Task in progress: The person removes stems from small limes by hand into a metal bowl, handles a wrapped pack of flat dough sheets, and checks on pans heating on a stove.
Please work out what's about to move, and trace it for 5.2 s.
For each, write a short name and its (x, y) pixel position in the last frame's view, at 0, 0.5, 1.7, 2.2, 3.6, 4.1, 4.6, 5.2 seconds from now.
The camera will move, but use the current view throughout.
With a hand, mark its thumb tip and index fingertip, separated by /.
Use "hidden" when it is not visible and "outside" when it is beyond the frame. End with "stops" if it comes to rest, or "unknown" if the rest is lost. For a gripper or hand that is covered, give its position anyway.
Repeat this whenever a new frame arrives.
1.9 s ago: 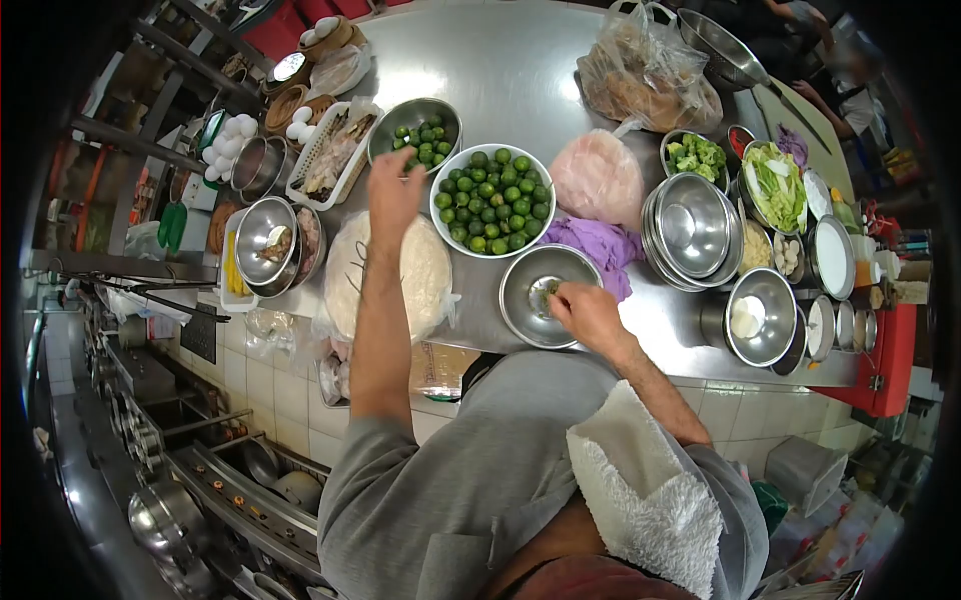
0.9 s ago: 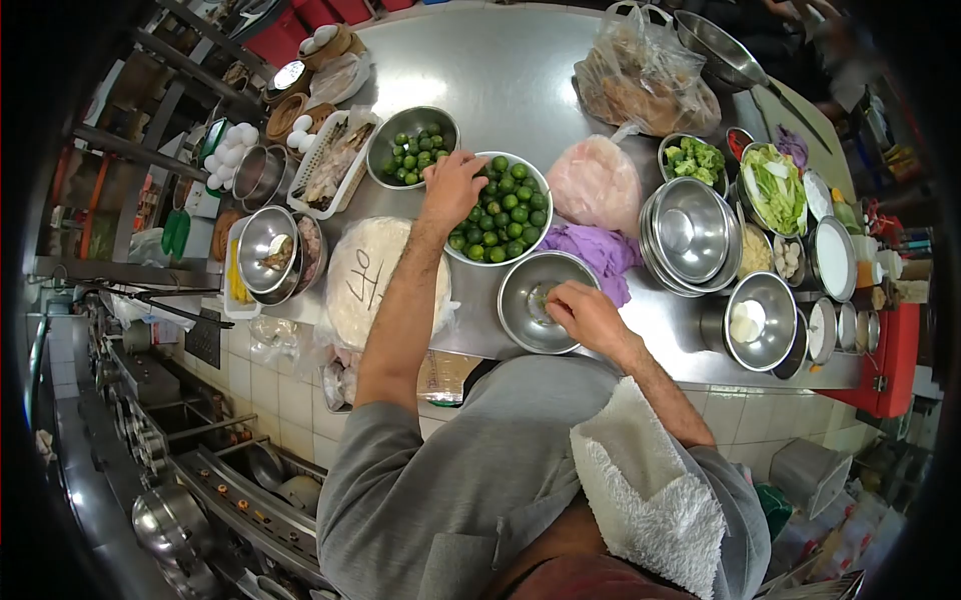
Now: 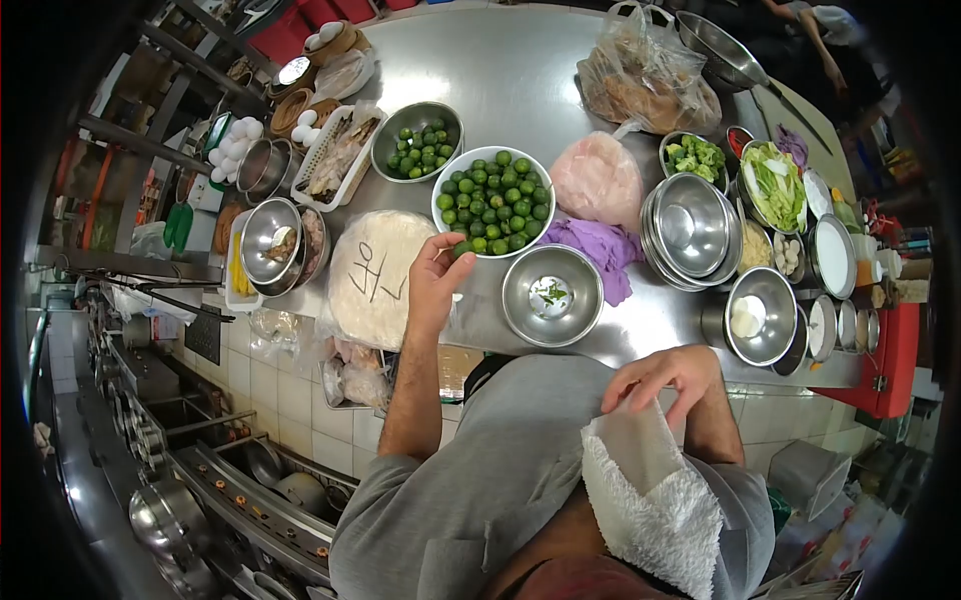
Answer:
small green lime: (463, 249) (493, 257) (498, 263) (528, 267) (544, 282) (546, 277) (406, 145) hidden
white terry towel: (652, 502) (629, 522) (591, 537) (634, 488) stops
left hand: (473, 257)/(464, 237) (502, 266)/(494, 243) (504, 272)/(497, 248) (521, 269)/(521, 253) (534, 279)/(538, 273) (534, 269)/(535, 262) (420, 147)/(405, 132) (503, 191)/(504, 170)
right hand: (674, 438)/(636, 421) (679, 530)/(655, 559) (619, 498)/(608, 499) (540, 288)/(541, 259) (553, 295)/(555, 289) (554, 287)/(559, 284) (564, 309)/(564, 302) (555, 300)/(553, 284)

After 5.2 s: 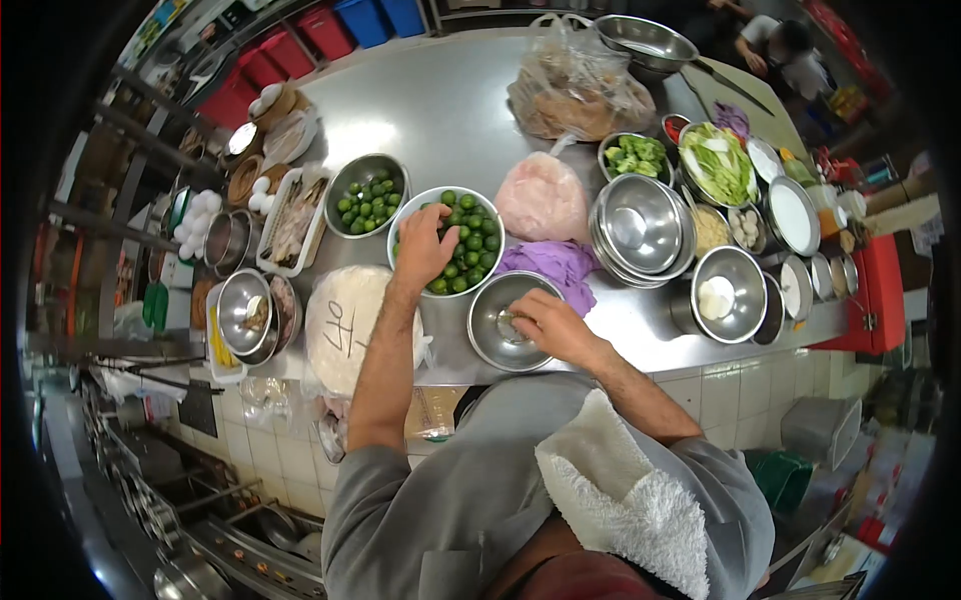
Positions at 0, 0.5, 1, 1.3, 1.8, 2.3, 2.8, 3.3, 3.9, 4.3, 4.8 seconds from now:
small green lime: hidden (492, 278) (513, 307) (512, 310) (510, 307) (510, 310) (512, 310) (512, 311) (500, 312) (493, 313) (445, 286)
left hand: (452, 230)/(449, 210) (479, 280)/(483, 268) (511, 311)/(513, 300) (510, 315)/(513, 304) (509, 314)/(513, 303) (509, 315)/(514, 308) (506, 312)/(513, 309) (512, 317)/(514, 311) (510, 316)/(509, 313) (493, 314)/(493, 308) (440, 292)/(444, 276)
right hand: (518, 325)/(513, 311) (502, 285)/(498, 271) (522, 317)/(522, 310) (521, 314)/(521, 311) (518, 317)/(520, 311) (518, 320)/(516, 315) (516, 321)/(517, 310) (522, 325)/(520, 316) (510, 323)/(519, 318) (527, 309)/(532, 303) (527, 323)/(526, 319)

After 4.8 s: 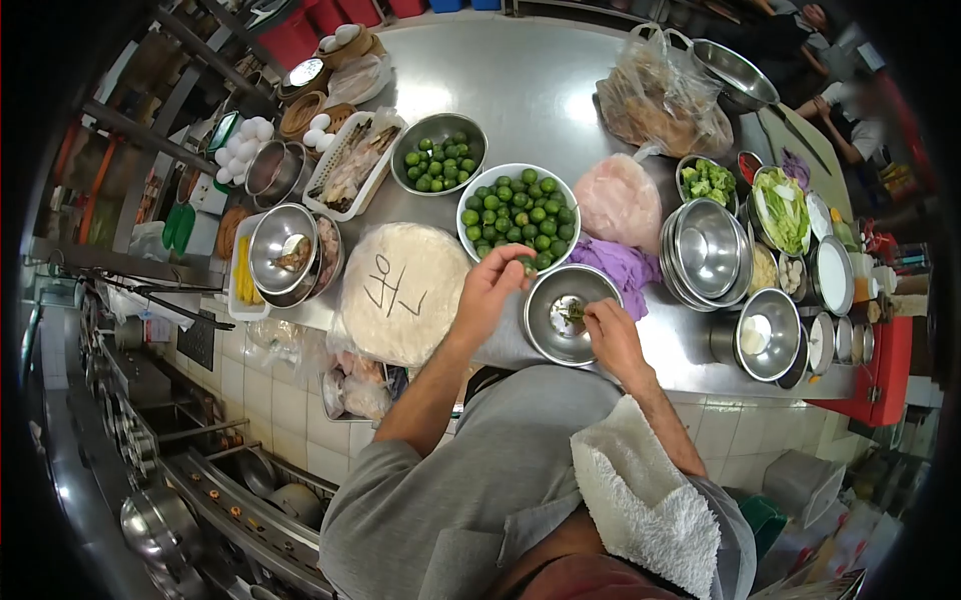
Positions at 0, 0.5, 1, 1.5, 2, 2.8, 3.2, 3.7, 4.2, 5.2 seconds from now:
small green lime: (527, 265) (561, 586) (516, 324) (489, 280) (522, 284) outside outside hidden hidden outside
left hand: (522, 270)/(527, 255) outside/(596, 585) (520, 340)/(520, 309) (496, 289)/(493, 273) (517, 272)/(528, 275) outside outside unknown
right hand: (589, 319)/(588, 316) (579, 321)/(578, 316) (600, 310)/(601, 299) (601, 318)/(601, 307) (603, 318)/(602, 310) (532, 419)/(528, 417) (531, 402)/(524, 399) (542, 407)/(529, 406) outside outside

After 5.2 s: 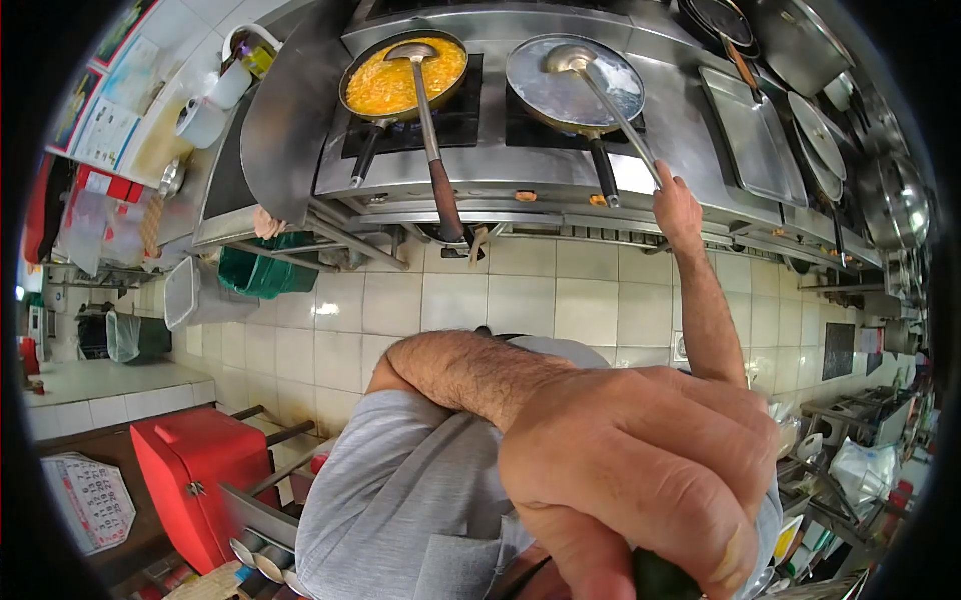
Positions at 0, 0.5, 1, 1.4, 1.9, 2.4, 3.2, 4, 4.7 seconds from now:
small green lime: (664, 576) outside outside (550, 576) (538, 548) (520, 577) (260, 399) hidden hidden
metal ladle with wooden handle: (619, 117) (628, 121) (612, 110) (613, 103) (632, 109) (650, 145) (340, 38) (640, 127) (685, 170)
left hand: outside/(713, 576) outside outside outside (385, 592)/(621, 572) (374, 596)/outside (229, 445)/(302, 395) (447, 388)/(451, 400) (509, 372)/(507, 386)
right hand: (662, 196)/(661, 163) (633, 192)/(646, 166) (635, 135)/(623, 135) (634, 118)/(618, 119) (653, 127)/(638, 127) (673, 174)/(659, 171) (323, 83)/(334, 54) (680, 222)/(673, 178) (733, 256)/(718, 213)

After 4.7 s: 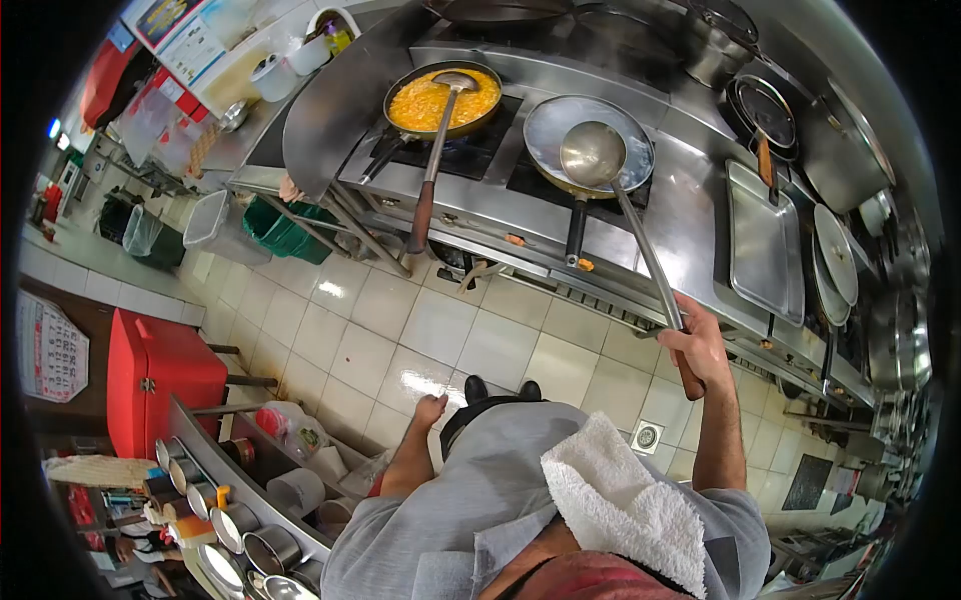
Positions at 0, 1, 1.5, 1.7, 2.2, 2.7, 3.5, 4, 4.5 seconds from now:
small green lime: hidden hidden (359, 578) outside outside hidden hidden hidden hidden
metal ladle with wooden handle: (643, 243) (614, 200) hidden hidden hidden hidden hidden hidden hidden
left hand: (448, 394)/(443, 407) (433, 460)/(432, 467) (351, 571)/(360, 572) outside outside outside outside outside outside
right hand: (664, 338)/(666, 294) (629, 253)/(634, 220) (593, 214)/(600, 173) (478, 253)/(477, 209) (385, 508)/(351, 503) (417, 515)/(391, 510) (471, 439)/(463, 423) (473, 439)/(470, 428) (350, 575)/(359, 576)

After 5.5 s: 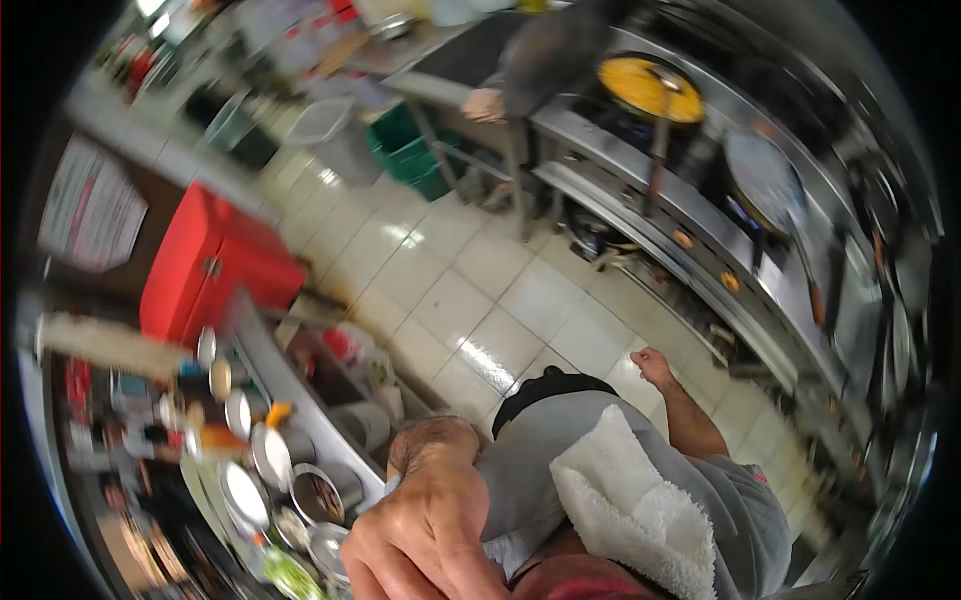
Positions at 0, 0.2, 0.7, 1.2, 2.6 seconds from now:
left hand: outside (414, 564)/(444, 559) outside/(644, 594) (834, 459)/(822, 449) (674, 389)/(667, 396)
right hand: (631, 357)/(636, 360) (648, 404)/(650, 410) (625, 464)/(624, 470) (744, 424)/(738, 426) (877, 283)/(869, 279)

